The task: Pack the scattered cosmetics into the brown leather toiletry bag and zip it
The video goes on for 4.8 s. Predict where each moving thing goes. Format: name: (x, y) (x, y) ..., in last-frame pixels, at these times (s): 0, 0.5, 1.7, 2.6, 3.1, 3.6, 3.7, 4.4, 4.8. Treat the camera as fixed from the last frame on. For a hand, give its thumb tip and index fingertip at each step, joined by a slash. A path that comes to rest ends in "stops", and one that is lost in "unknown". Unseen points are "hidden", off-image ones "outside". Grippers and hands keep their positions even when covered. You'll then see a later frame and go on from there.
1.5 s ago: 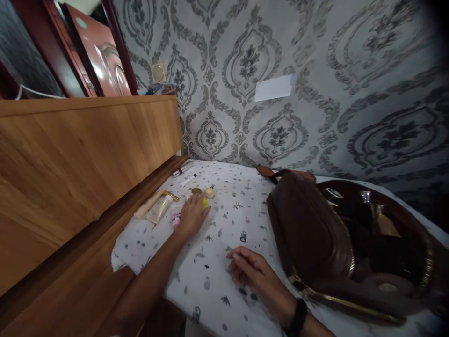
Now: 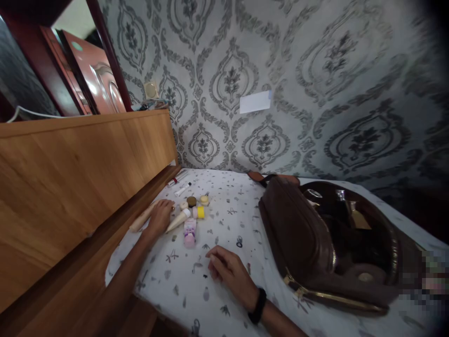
gold cosmetic bottle: (168, 204) (170, 203) (231, 224) (229, 223) stops
cream squeeze tube: (178, 220) (178, 220) (183, 216) (164, 220) stops
left hand: (169, 209)/(176, 206) (171, 205)/(172, 206) (186, 216)/(182, 214) (201, 217)/(207, 210) (186, 198)/(186, 199) (185, 209)/(188, 205) (184, 206)/(185, 201) (186, 206)/(185, 206) (188, 204)/(192, 198)
right hand: (207, 253)/(207, 262) (207, 252)/(207, 261) (237, 228)/(234, 232) stops

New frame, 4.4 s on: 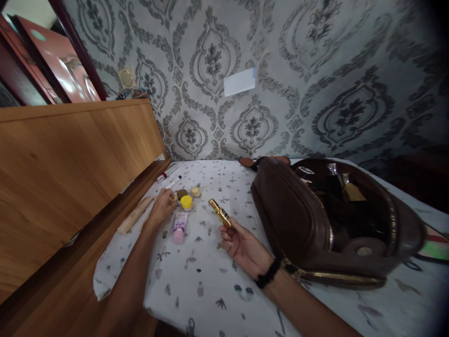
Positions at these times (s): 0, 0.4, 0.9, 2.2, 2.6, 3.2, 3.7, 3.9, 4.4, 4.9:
left hand: (175, 200)/(174, 200) (178, 198)/(182, 191) (180, 195)/(180, 187) (181, 197)/(182, 188) (191, 199)/(191, 195) (198, 205)/(200, 197) (215, 206)/(218, 205) (219, 211)/(220, 210) (215, 204)/(205, 215) (218, 208)/(209, 215)

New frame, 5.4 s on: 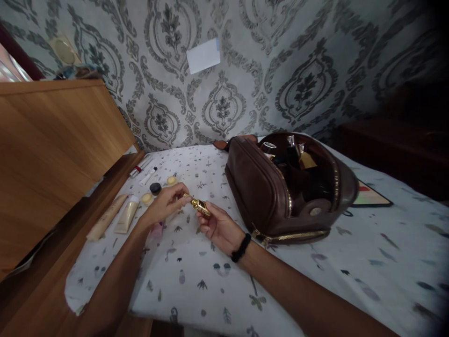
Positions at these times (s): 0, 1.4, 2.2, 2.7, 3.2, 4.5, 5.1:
gold cosmetic bottle: (200, 206) (200, 208) (201, 207) (200, 208) (227, 183) (311, 163) (298, 155)
left hand: (191, 197)/(188, 200) (192, 198)/(193, 197) (192, 198)/(192, 197) (196, 192)/(193, 195) (221, 165)/(214, 165) (324, 154)/(318, 160) (304, 141)/(304, 143)

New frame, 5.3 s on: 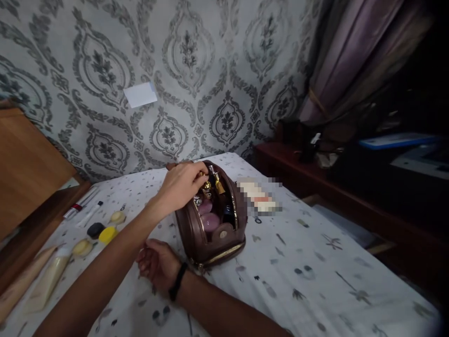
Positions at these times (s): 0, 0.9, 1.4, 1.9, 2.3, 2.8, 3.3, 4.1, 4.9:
left hand: (205, 175)/(208, 176) (209, 185)/(206, 185) (210, 187)/(205, 187) (214, 191)/(209, 190) (210, 198)/(210, 195) (209, 195)/(203, 199) (202, 187)/(202, 189) (195, 179)/(194, 175) (200, 178)/(201, 174)

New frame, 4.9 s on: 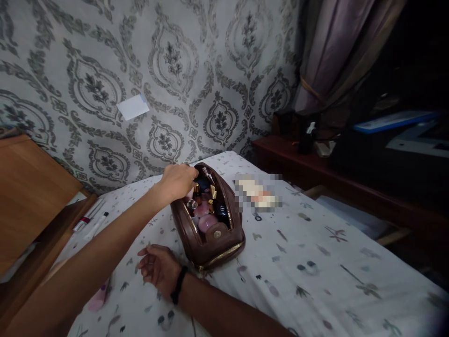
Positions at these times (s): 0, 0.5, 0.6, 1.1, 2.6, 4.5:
yellow-lidded jar: (112, 243) (112, 243) (112, 243) (110, 244) (169, 197) hidden
left hand: (193, 182)/(195, 178) (192, 174)/(194, 169) (183, 176)/(186, 170) (108, 236)/(115, 230) (162, 204)/(164, 183) (202, 203)/(202, 198)

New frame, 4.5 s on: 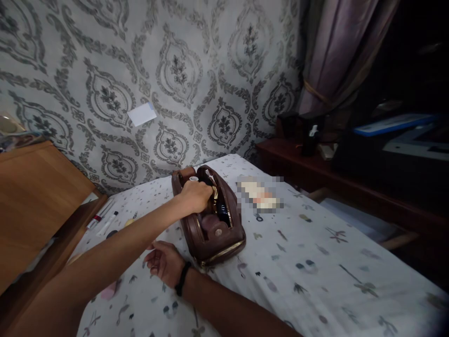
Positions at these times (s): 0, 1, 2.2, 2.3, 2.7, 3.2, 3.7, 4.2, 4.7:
left hand: (205, 203)/(205, 199) (195, 189)/(194, 187) (204, 205)/(201, 193) (204, 204)/(201, 194) (194, 171)/(195, 175) (195, 180)/(194, 187) (193, 171)/(192, 180) (112, 219)/(114, 222) (116, 242)/(117, 234)

